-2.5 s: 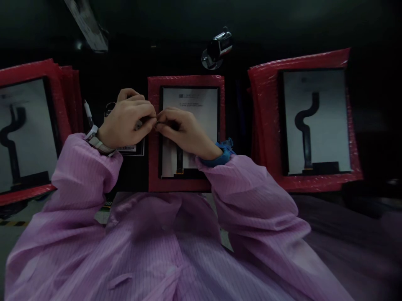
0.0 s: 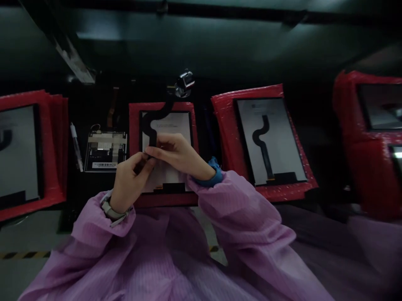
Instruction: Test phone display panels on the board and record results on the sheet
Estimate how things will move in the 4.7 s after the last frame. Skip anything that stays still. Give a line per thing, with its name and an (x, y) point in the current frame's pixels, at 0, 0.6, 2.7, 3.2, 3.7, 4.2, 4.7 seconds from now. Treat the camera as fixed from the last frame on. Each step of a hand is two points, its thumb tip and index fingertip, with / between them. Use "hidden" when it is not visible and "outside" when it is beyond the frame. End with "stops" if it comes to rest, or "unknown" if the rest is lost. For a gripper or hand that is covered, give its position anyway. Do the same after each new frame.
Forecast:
curved black flex cable: (148, 121) (177, 141) (186, 167) (158, 148) stops
left hand: (153, 159)/(151, 166) (157, 201)/(166, 196) (162, 205)/(165, 198) (161, 201)/(164, 193) (159, 203)/(162, 195) stops
right hand: (144, 150)/(152, 152) (156, 166)/(163, 163) (160, 171)/(165, 172) (173, 181)/(161, 175) (170, 183)/(160, 175) (170, 189)/(163, 182) (170, 189)/(162, 183)

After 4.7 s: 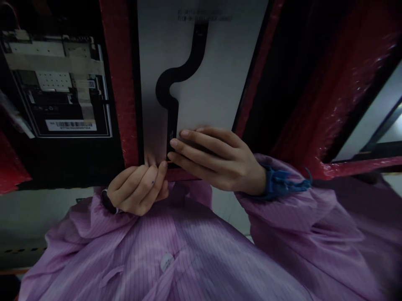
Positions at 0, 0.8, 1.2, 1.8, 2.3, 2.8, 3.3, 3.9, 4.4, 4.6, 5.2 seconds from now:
curved black flex cable: (163, 89) (161, 94) (155, 95) (155, 95) (153, 96) (161, 107) (162, 116) (162, 129) (164, 123) stops
orange test ribbon cable: hidden hidden hidden outside hidden hidden (117, 69) (122, 77) (124, 70) (124, 68) (129, 71)
left hand: (162, 181)/(171, 171) (166, 174)/(169, 162) (168, 175)/(170, 161) outside unknown
right hand: (181, 161)/(171, 154) (190, 155)/(167, 152) (205, 202)/(169, 188) (149, 110)/(141, 9) unknown

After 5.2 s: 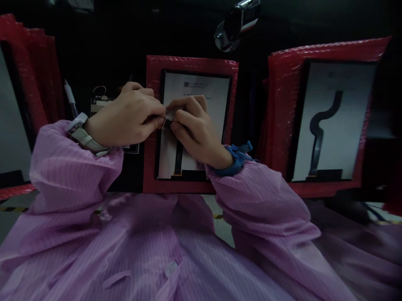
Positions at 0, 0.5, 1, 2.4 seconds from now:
orange test ribbon cable: (165, 117) (163, 118) (164, 117) (123, 103)
left hand: (163, 120)/(155, 130) (163, 120)/(156, 129) (164, 120)/(156, 126) (123, 149)/(130, 128)
right hand: (171, 123)/(170, 132) (170, 123)/(167, 130) (170, 122)/(168, 128) (205, 169)/(211, 148)

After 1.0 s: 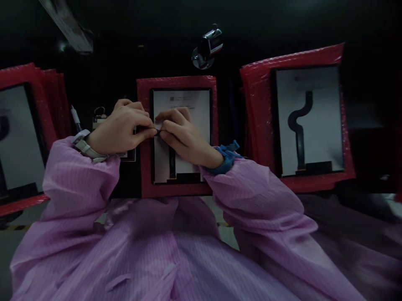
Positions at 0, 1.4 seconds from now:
orange test ribbon cable: (155, 129) (121, 120)
left hand: (155, 131)/(150, 137) (123, 159)/(129, 140)
right hand: (160, 132)/(160, 137) (197, 171)/(201, 152)

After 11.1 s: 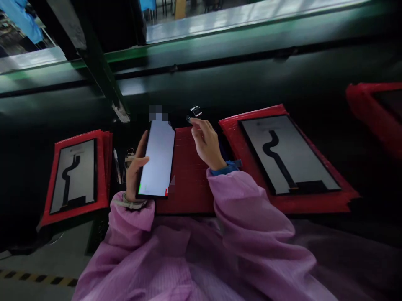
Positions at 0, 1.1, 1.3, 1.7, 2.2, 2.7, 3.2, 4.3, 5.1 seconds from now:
display panel with silver back: (157, 159) (177, 168) (177, 170) (177, 166) (201, 163) (185, 159) stops
curved black flex cable: hidden (168, 162) (168, 162) (168, 162) (184, 169) (176, 159) (176, 159) (173, 164) (176, 162)
orange test ribbon cable: hidden (145, 141) (145, 141) (145, 141) (145, 141) (145, 141) (145, 141) (158, 154) (159, 154)
left hand: (151, 156)/(157, 141) (153, 183)/(150, 172) (153, 182)/(150, 172) (154, 184)/(152, 172) (164, 193)/(168, 182) (157, 186)/(161, 168) (154, 149)/(156, 134) (159, 160)/(158, 166) (159, 157)/(159, 163)
right hand: (192, 127)/(187, 120) (186, 143)/(174, 128) (186, 142)/(173, 127) (188, 143)/(175, 132) (217, 149)/(218, 143) (204, 149)/(204, 143) (181, 143)/(179, 138) (163, 161)/(162, 163) (161, 157)/(164, 160)

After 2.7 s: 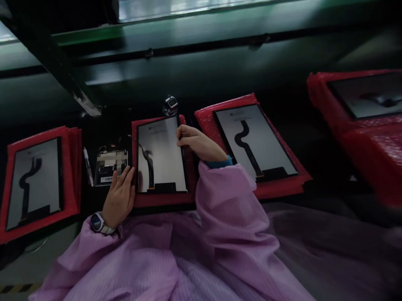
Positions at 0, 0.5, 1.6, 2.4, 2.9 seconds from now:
curved black flex cable: (149, 161) (149, 161) (148, 163) (149, 161) (149, 152)
orange test ribbon cable: (112, 141) (112, 141) (130, 154) (131, 154) (114, 130)
left hand: (133, 187)/(136, 168) (124, 148)/(125, 132) (133, 159)/(134, 165) (133, 156)/(134, 162) (150, 179)/(146, 153)
right hand: (179, 145)/(178, 139) (155, 140)/(153, 134) (138, 160)/(137, 162) (135, 156)/(138, 160) (175, 124)/(172, 117)

